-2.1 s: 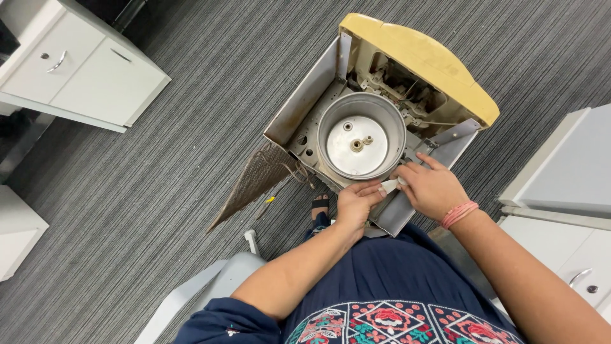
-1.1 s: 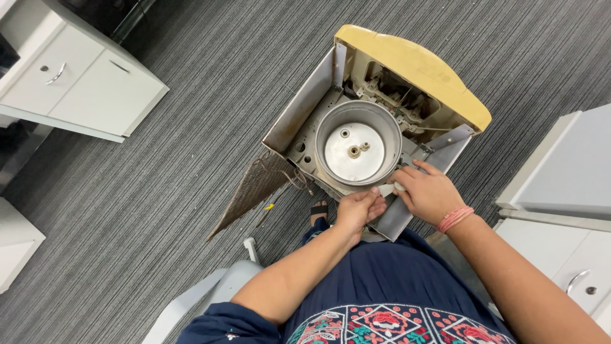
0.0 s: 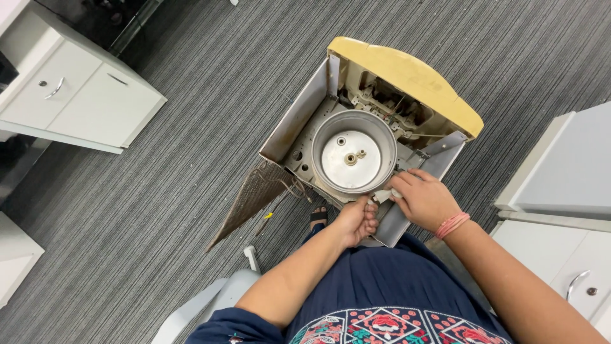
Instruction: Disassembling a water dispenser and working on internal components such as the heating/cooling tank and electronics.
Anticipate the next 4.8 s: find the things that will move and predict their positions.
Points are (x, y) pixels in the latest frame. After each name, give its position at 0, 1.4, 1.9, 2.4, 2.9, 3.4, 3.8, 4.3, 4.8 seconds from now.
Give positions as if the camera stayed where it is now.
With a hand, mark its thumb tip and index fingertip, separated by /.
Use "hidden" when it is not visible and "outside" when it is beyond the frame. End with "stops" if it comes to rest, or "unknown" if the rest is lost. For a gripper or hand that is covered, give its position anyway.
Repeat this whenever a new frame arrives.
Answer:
white plastic float valve: (385, 195) (406, 163) (403, 172) (396, 178) (399, 176) stops
small white plastic nut: (369, 202) (368, 154) (375, 164) (381, 175) (387, 171) stops
left hand: (369, 193)/(370, 209) (370, 156)/(367, 151) (376, 166)/(377, 160) (383, 174)/(385, 170) (382, 170)/(387, 169) (383, 171)/(385, 163) (383, 169)/(387, 164) (384, 169)/(384, 168) (388, 169)/(389, 167)
right hand: (393, 196)/(391, 184) (408, 168)/(411, 160) (401, 176)/(405, 162) (391, 181)/(397, 170) (393, 181)/(398, 168) (392, 180)/(398, 168) (392, 179)/(396, 166) (394, 178)/(399, 165) (396, 177)/(401, 164)

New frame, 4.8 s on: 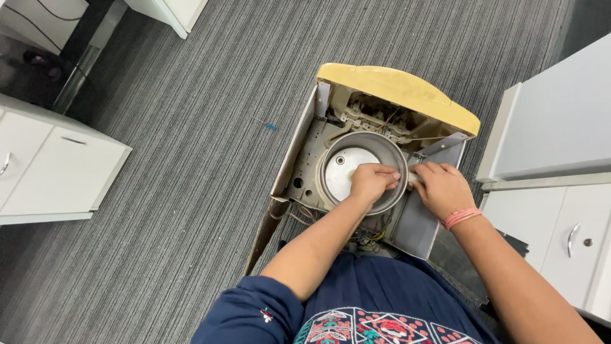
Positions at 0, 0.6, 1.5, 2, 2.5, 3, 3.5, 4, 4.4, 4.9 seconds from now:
left hand: (398, 175)/(397, 172) (397, 175)/(398, 171) (395, 180)/(391, 161) (399, 175)/(398, 172) (398, 176)/(399, 162) (400, 176)/(396, 172) stops

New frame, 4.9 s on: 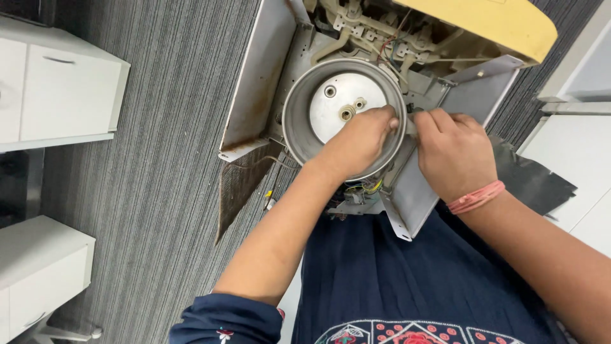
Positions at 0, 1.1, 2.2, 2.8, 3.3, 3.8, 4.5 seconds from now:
left hand: (394, 124)/(388, 124) (387, 118)/(396, 115) (392, 116)/(398, 115) (396, 118)/(400, 116) (393, 122)/(391, 114) (392, 123)/(393, 114) (398, 124)/(399, 117)

